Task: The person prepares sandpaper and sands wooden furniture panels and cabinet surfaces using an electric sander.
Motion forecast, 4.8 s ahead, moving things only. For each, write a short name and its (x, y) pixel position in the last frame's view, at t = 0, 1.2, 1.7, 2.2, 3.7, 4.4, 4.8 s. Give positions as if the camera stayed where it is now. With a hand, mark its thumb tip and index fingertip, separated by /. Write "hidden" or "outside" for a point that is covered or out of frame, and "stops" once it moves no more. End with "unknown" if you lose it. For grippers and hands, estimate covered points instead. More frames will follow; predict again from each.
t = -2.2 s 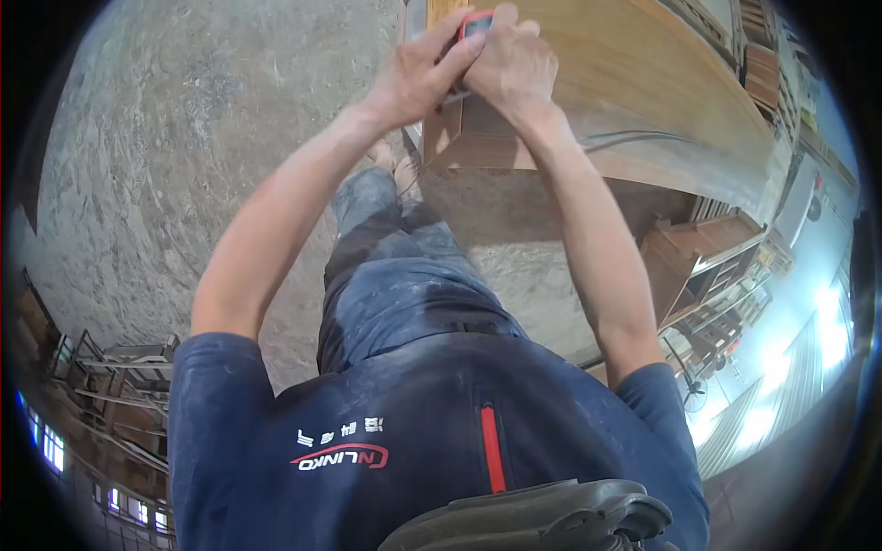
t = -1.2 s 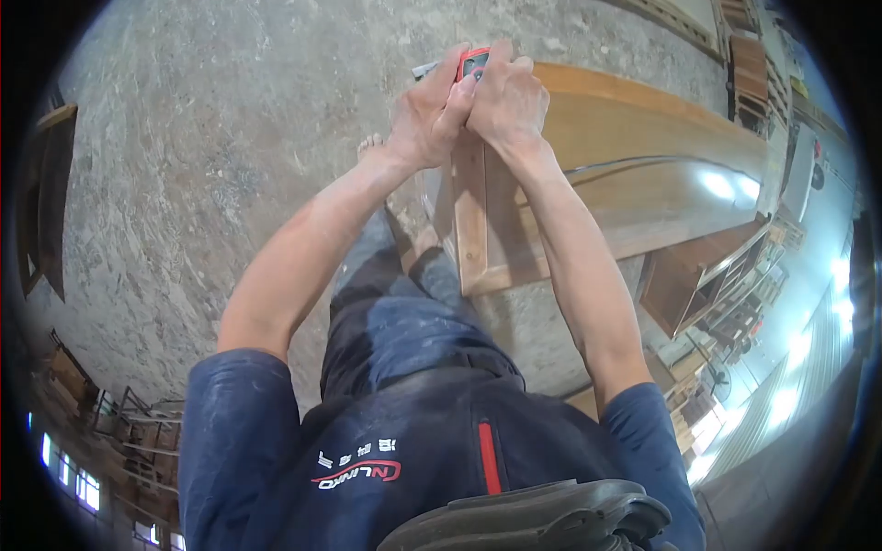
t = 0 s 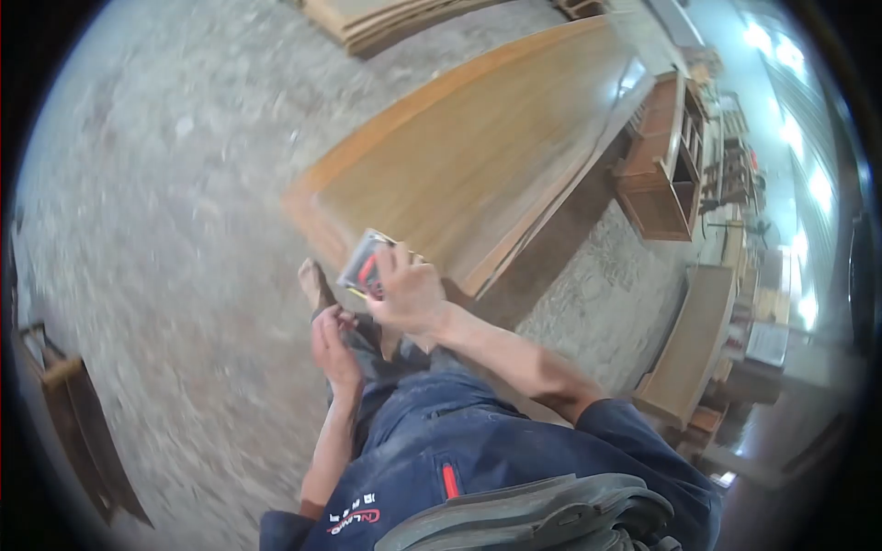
red electric palm sander: (372, 269) (341, 210) (276, 264) (312, 233) (285, 83) (338, 140) (293, 195)
black power cord: (558, 200) (338, 144) (164, 181) (240, 287) (283, 18) (225, 129) (154, 239)
left hand: (327, 317)/(340, 308) outside (168, 105)/(161, 122) (238, 183)/(231, 200) unknown
right hand: (368, 291)/(383, 255) (355, 250)/(385, 264) (283, 265)/(309, 274) (310, 244)/(339, 222) (283, 85)/(316, 83) (338, 140)/(370, 142) (283, 204)/(317, 188)

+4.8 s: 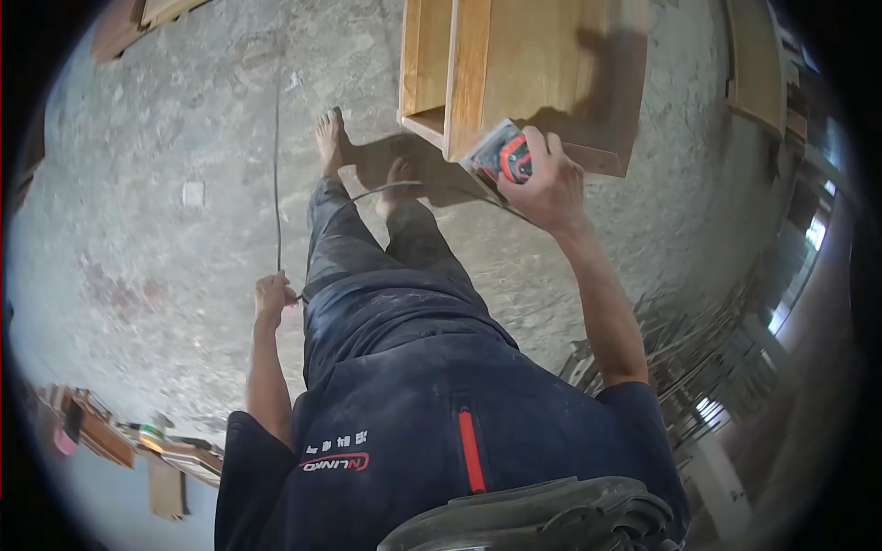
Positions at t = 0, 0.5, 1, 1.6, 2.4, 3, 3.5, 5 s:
red electric palm sander: (504, 157) (470, 190) (596, 192) (616, 242) (555, 210) (590, 207) (601, 203) (475, 209)
black power cord: (303, 282) (334, 327) (386, 256) (363, 153) stops
left hand: (280, 268)/(287, 281) (316, 333)/(322, 344) (382, 254)/(378, 262) (587, 175)/(622, 163) (633, 168)/(620, 154) (633, 173)/(620, 158) (634, 171)/(618, 158) (625, 157)/(618, 150)
right hand: (502, 172)/(523, 135) (477, 202)/(484, 164) (598, 201)/(610, 175) (616, 250)/(628, 244) (551, 220)/(547, 214) (591, 210)/(583, 212) (601, 207)/(595, 207) (469, 225)/(471, 210)

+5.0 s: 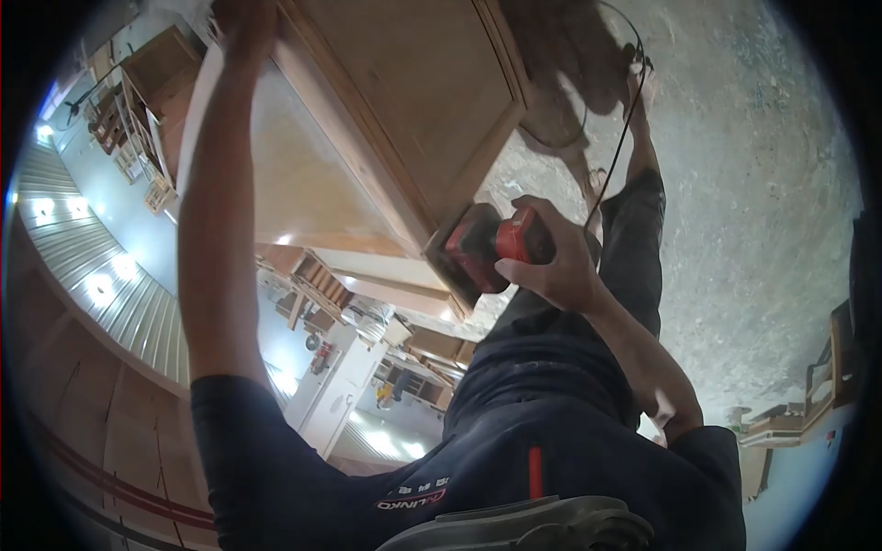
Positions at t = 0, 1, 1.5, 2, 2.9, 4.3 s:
red electric palm sander: (489, 245) outside (416, 152) (494, 296) (347, 52) (373, 313)
left hand: outside (207, 6)/outside outside outside (262, 62)/(237, 47) (401, 296)/(403, 276)
right hand: (505, 270)/(516, 211) outside (449, 168)/(452, 110) (509, 313)/(518, 264) (366, 38)/(384, 8) (392, 325)/(345, 296)

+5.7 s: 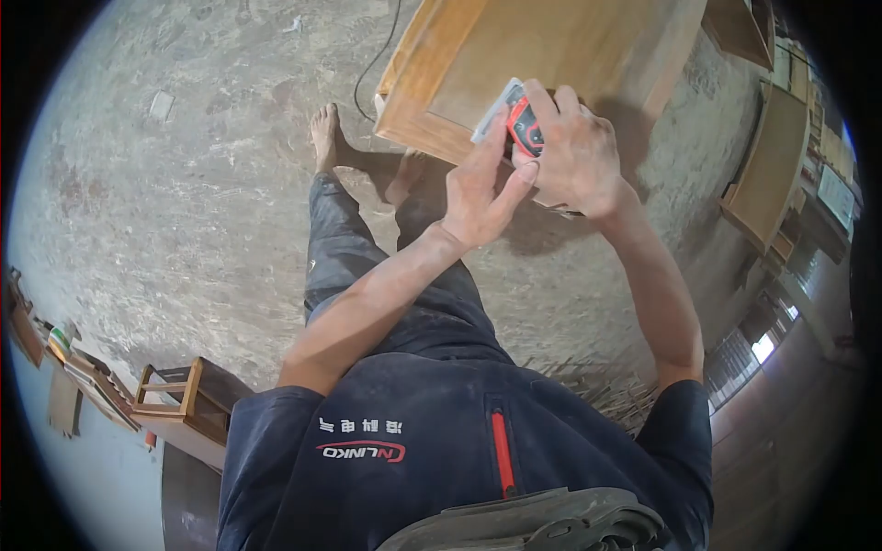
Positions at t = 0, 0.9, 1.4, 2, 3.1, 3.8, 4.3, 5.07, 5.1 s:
red electric palm sander: (515, 124) (443, 131) (420, 145) (391, 166) (422, 58) hidden outside outside outside
black power cord: (369, 72) (369, 72) (369, 72) (369, 72) (369, 72) (369, 72) (369, 72) outside outside
left hand: (534, 171)/(497, 110) (447, 211)/(425, 134) outside (370, 252)/(395, 149) (411, 83)/(443, 58) unknown
right hand: (524, 145)/(533, 95) (426, 163)/(484, 115) outside (359, 178)/(445, 159) (391, 67)/(460, 82) unknown

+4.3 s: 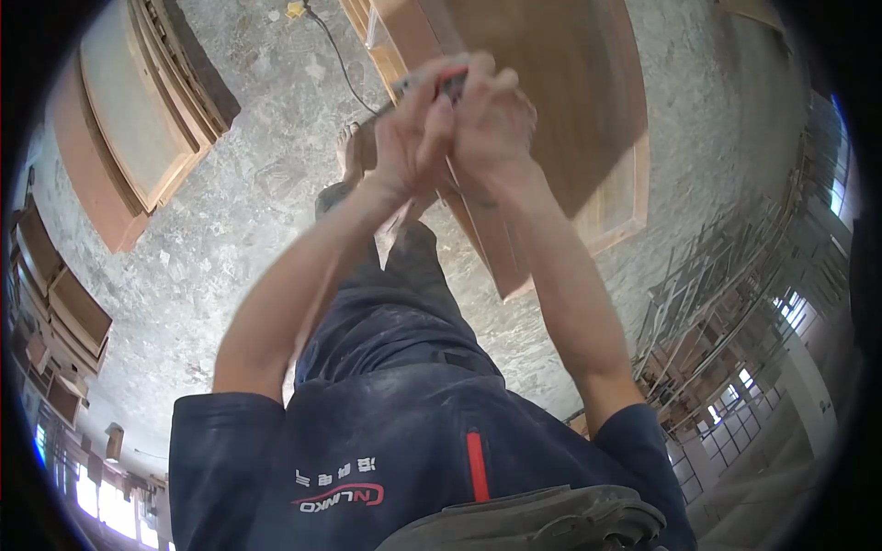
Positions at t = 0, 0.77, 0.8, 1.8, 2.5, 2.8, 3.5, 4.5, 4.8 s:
red electric palm sander: (444, 83) (510, 143) (512, 151) (486, 223) outside (423, 49) hidden hidden hidden
black power cord: (351, 85) (485, 246) (487, 247) (498, 318) hidden hidden hidden hidden hidden
left hand: (446, 104)/(454, 68) (459, 186)/(461, 199) (458, 192)/(462, 204) (478, 323)/(491, 310) outside (465, 79)/(441, 27) unknown
right hand: (434, 103)/(478, 76) (506, 146)/(544, 117) (508, 154)/(545, 126) (484, 228)/(528, 197) outside (416, 78)/(463, 36) unknown

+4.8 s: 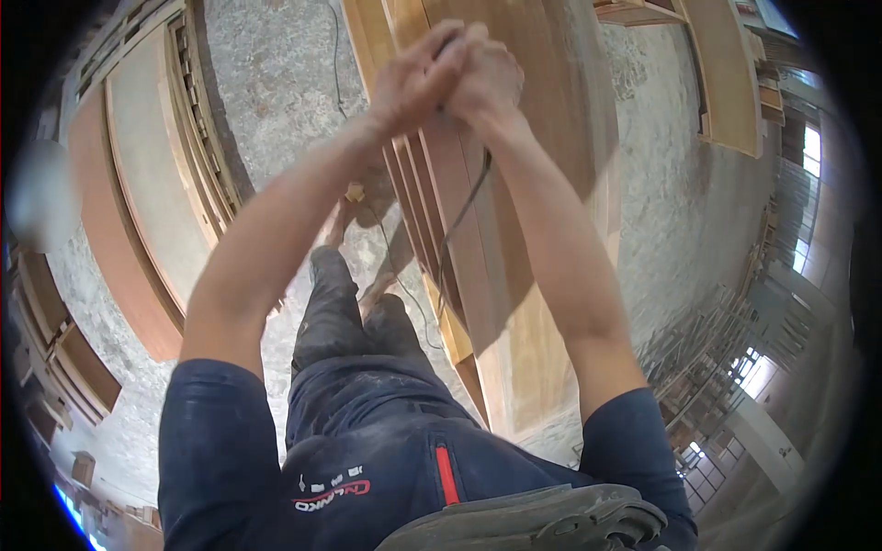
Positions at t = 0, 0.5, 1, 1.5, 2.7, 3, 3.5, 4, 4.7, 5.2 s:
red electric palm sander: (446, 55) (477, 218) (517, 346) (526, 355) (483, 76) (463, 141) outside outside outside outside
left hand: (462, 62)/(462, 32) (496, 240)/(490, 200) (503, 347)/(496, 322) (474, 332)/(467, 312) (502, 80)/(496, 53) (486, 160)/(474, 120) outside outside outside unknown
right hand: (431, 63)/(466, 44) (476, 232)/(503, 210) (508, 353)/(536, 335) (522, 357)/(545, 344) (497, 91)/(523, 78) (458, 165)/(501, 143) outside (399, 5)/outside outside outside

